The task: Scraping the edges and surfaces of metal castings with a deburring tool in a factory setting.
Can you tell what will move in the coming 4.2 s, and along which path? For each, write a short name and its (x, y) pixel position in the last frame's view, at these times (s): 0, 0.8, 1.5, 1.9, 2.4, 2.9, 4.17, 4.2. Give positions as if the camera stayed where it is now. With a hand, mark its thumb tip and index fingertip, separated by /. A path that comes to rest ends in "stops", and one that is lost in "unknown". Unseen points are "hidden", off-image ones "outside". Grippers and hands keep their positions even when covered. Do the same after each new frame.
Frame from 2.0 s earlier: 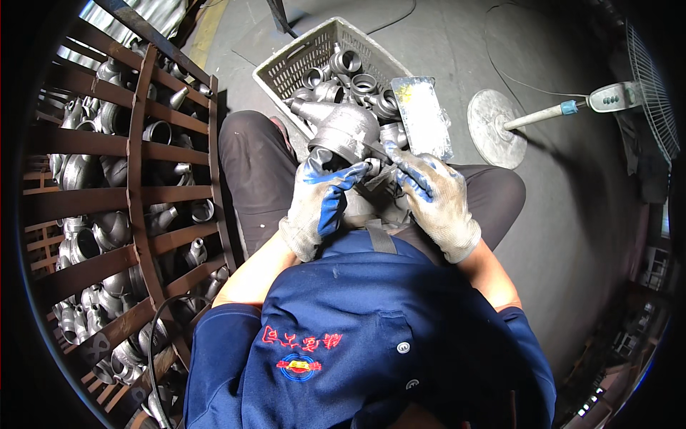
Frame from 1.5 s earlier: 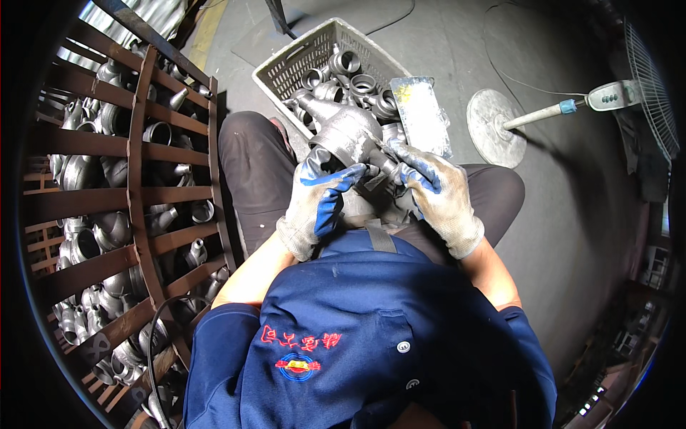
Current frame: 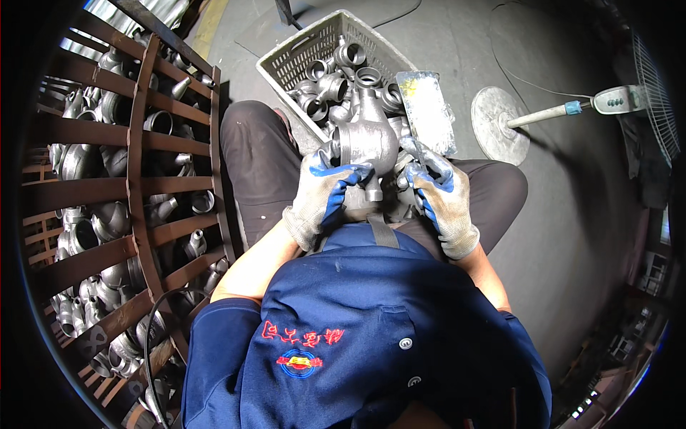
flat metal deburring tool: (420, 154) (429, 147) (448, 123) (450, 123) (458, 109) (461, 114) (469, 117) (469, 116)
grey metal valve casting: (367, 145) (373, 147) (390, 160) (401, 159) (411, 148) (418, 145) stops
left hand: (358, 167)/(365, 156) (372, 166)/(374, 150) (375, 183)/(376, 166) (396, 180)/(395, 130) (372, 142)/(375, 146) (424, 180)/(436, 140) (396, 138)/(393, 123) (399, 136)/(398, 128)
right hand: (410, 173)/(409, 148) (417, 169)/(416, 146) (438, 133)/(427, 114) (420, 127)/(404, 118) (443, 118)/(429, 103) (443, 123)/(430, 116) (453, 126)/(440, 116) (452, 126)/(441, 116)

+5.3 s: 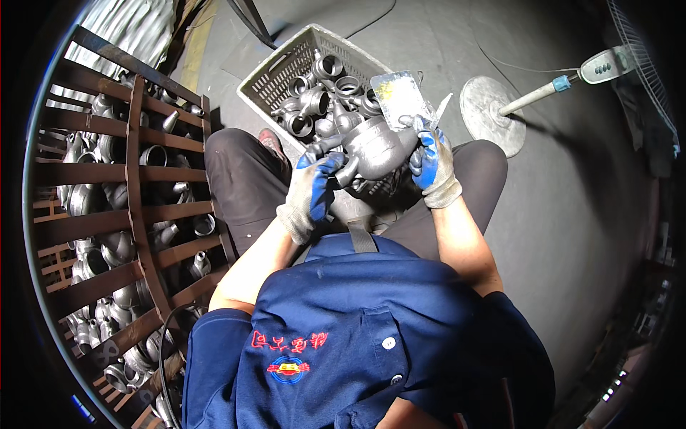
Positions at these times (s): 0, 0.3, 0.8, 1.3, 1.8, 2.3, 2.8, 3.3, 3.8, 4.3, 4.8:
flat metal deburring tool: (441, 112) (433, 110) (421, 113) (419, 120) (406, 131) (400, 138) (398, 126) (400, 127) (410, 130) (414, 97) (438, 108)
grey metal valve casting: (376, 148) (370, 146) (353, 151) (350, 152) (290, 112) hidden hidden hidden hidden hidden hidden
grey metal valve casting: hidden hidden hidden hidden hidden hidden hidden (359, 107) (327, 111) (350, 140) (357, 140)
left hand: (340, 151)/(343, 142) (316, 142)/(329, 139) (311, 143)/(321, 142) (308, 140)/(320, 145) (271, 97)/(266, 76) (64, 144)/(61, 139) (289, 62)/(285, 51) (365, 123)/(378, 113) (334, 105)/(330, 107) (324, 138)/(321, 151) (313, 146)/(328, 135)
right hand: (422, 125)/(411, 115) (414, 122)/(406, 118) (400, 131)/(393, 126) (398, 130)/(394, 128) (400, 142)/(386, 135) (390, 150)/(383, 143) (396, 138)/(386, 133) (397, 137)/(385, 132) (398, 135)/(392, 126) (385, 125)/(379, 110) (408, 125)/(400, 117)

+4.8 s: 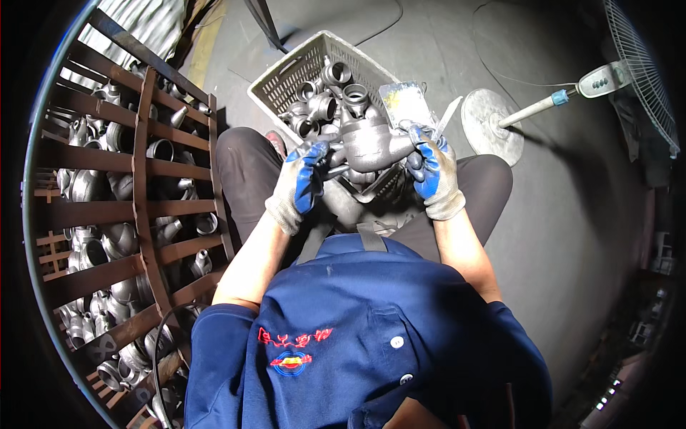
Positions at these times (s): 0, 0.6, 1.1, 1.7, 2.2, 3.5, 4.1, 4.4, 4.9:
flat metal deburring tool: (446, 118) (437, 122) (429, 124) (425, 131) (514, 135) (549, 181) (394, 114) (433, 107) (423, 139)
grey metal valve casting: (370, 145) (372, 149) (362, 150) (357, 155) (437, 137) hidden hidden hidden hidden
grey metal valve casting: hidden hidden hidden hidden (354, 130) (372, 139) (356, 148) (360, 142) (360, 159)
left hand: (328, 147)/(342, 138) (320, 138)/(329, 127) (318, 139)/(327, 129) (318, 132)/(322, 132) (313, 121)/(321, 114) (364, 135)/(363, 140) (341, 143)/(341, 146) (322, 143)/(332, 135) (320, 148)/(331, 146)
right hand: (418, 133)/(410, 124) (422, 136)/(412, 130) (414, 138)/(408, 140) (407, 150)/(401, 147) (494, 149)/(481, 132) (541, 187)/(534, 177) (374, 132)/(373, 115) (402, 124)/(400, 121) (396, 147)/(396, 147)

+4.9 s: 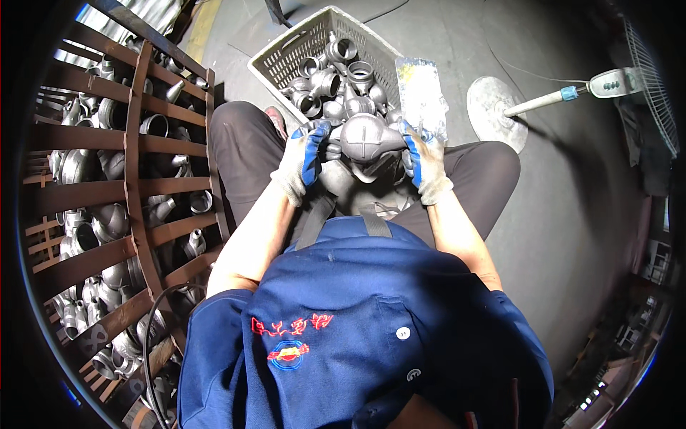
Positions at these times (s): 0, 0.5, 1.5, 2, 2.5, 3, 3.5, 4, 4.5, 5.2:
flat metal deburring tool: (432, 120) (421, 122) (432, 111) (387, 146) (387, 148) (389, 151) (388, 152) (390, 145) (469, 132) (467, 119)
grey metal valve casting: (364, 137) (359, 137) (378, 147) (366, 131) (366, 132) (368, 132) (368, 134) (373, 137) (378, 143) (396, 141)
left hand: (324, 124)/(335, 123) (317, 119)/(327, 127) (385, 185)/(376, 106) (380, 170)/(351, 102) (380, 171)/(351, 104) (380, 171)/(353, 101) (379, 172)/(354, 103) (386, 177)/(362, 109) (386, 181)/(371, 113) (395, 177)/(404, 138)
right hand: (403, 126)/(403, 127) (398, 136)/(392, 128) (412, 127)/(401, 117) (414, 173)/(407, 149) (414, 179)/(405, 157) (415, 177)/(408, 155) (415, 177)/(405, 157) (393, 176)/(386, 147) (430, 146)/(432, 120) (435, 123)/(421, 114)

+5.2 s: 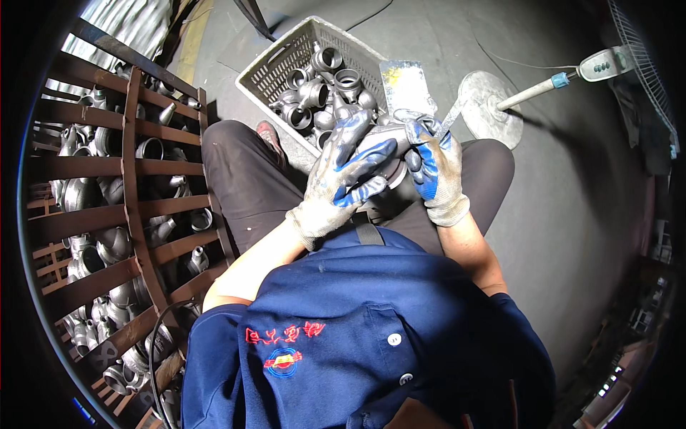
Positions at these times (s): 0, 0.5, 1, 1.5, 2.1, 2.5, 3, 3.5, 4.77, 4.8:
flat metal deburring tool: (450, 119) (450, 118) (445, 120) (423, 130) (412, 138) (410, 142) (406, 147) (363, 165) (440, 137) (443, 137)
grey metal valve casting: (381, 148) (382, 151) (378, 154) (364, 152) (357, 146) (352, 147) (348, 149) (332, 156) hidden hidden
left hand: (381, 184)/(386, 145) (378, 189)/(381, 157) (321, 136)/(341, 136) (304, 135)/(327, 132) (313, 138)/(327, 140) (312, 136)/(325, 144) (314, 140)/(330, 137) (335, 180)/(347, 162) (180, 37)/(183, 30) (228, 41)/(233, 35)
right hand: (417, 126)/(403, 118) (416, 127)/(403, 118) (420, 126)/(410, 120) (415, 138)/(405, 136) (405, 135)/(397, 147) (402, 138)/(402, 158) (389, 153)/(388, 164) (355, 197)/(371, 174) (437, 136)/(435, 140) (439, 136)/(437, 140)

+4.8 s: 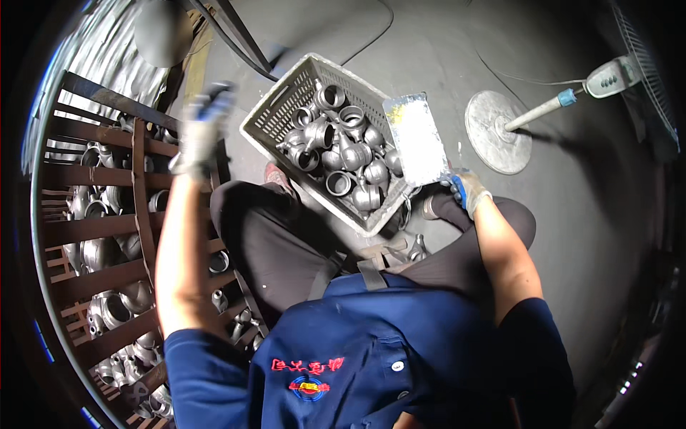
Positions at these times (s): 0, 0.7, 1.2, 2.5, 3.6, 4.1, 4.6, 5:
flat metal deburring tool: (450, 172) (412, 155) (414, 151) (384, 198) (368, 214) (365, 211) (365, 209) (366, 220)
grey metal valve casting: (329, 97) (328, 100) (309, 116) (352, 186) (339, 188) (341, 192) stops
left hand: (224, 98)/(228, 90) (324, 129)/(334, 106) (299, 111)/(298, 114) (342, 215)/(350, 196) (338, 238)/(350, 220) (340, 234)/(349, 223) (336, 235)/(351, 214) (336, 241)/(352, 222)
right hand: (447, 171)/(445, 175) (412, 167)/(404, 162) (404, 161)/(401, 153) (416, 238)/(407, 199) (395, 239)/(387, 217) (393, 236)/(389, 216) (391, 233)/(387, 215) (400, 239)/(385, 219)

